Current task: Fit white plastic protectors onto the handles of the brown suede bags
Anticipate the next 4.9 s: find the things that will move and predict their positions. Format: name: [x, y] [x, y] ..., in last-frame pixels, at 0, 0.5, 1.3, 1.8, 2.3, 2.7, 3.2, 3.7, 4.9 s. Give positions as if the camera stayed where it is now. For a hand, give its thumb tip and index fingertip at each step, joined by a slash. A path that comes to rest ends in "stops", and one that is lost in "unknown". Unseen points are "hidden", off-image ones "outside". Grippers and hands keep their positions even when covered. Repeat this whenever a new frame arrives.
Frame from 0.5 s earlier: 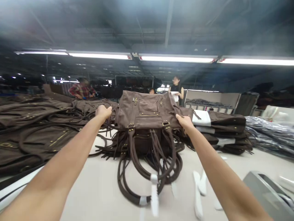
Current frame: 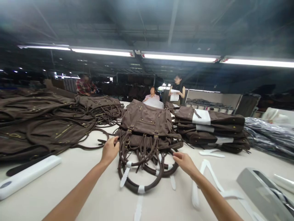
white plastic handle protector: [125, 176] [125, 176] [133, 164] [137, 166] [141, 163] [139, 172] [139, 162] [143, 174] [146, 184]
left hand: [118, 142]/[119, 138] [115, 149]/[114, 150] [126, 163]/[134, 152] [135, 164]/[138, 166] [142, 167]/[146, 161] [136, 173]/[144, 165] [139, 164]/[145, 160] [141, 170]/[149, 166] [145, 177]/[148, 183]
right hand: [174, 157]/[172, 155] [155, 170]/[153, 160] [136, 163]/[132, 153] [140, 173]/[135, 161] [142, 168]/[138, 164] [141, 175]/[136, 171] [141, 171]/[142, 156] [152, 165]/[146, 182] [142, 178]/[149, 187]

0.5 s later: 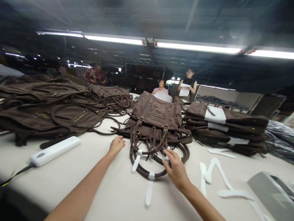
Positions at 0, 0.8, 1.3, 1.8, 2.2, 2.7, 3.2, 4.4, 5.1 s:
white plastic handle protector: [137, 161] [145, 153] [149, 155] [154, 153] [152, 160] [152, 151] [154, 163] [157, 172] [157, 169]
left hand: [126, 137]/[125, 138] [137, 151]/[145, 142] [145, 153]/[148, 155] [153, 156]/[157, 151] [148, 161]/[155, 155] [151, 153]/[156, 150] [152, 159]/[159, 156] [156, 166]/[158, 171] [155, 162]/[162, 167]
right hand: [165, 160]/[163, 151] [147, 152]/[143, 142] [150, 161]/[146, 150] [153, 157]/[150, 153] [152, 163]/[147, 159] [153, 160]/[154, 146] [163, 155]/[156, 170] [154, 166]/[159, 175] [155, 165]/[159, 174]

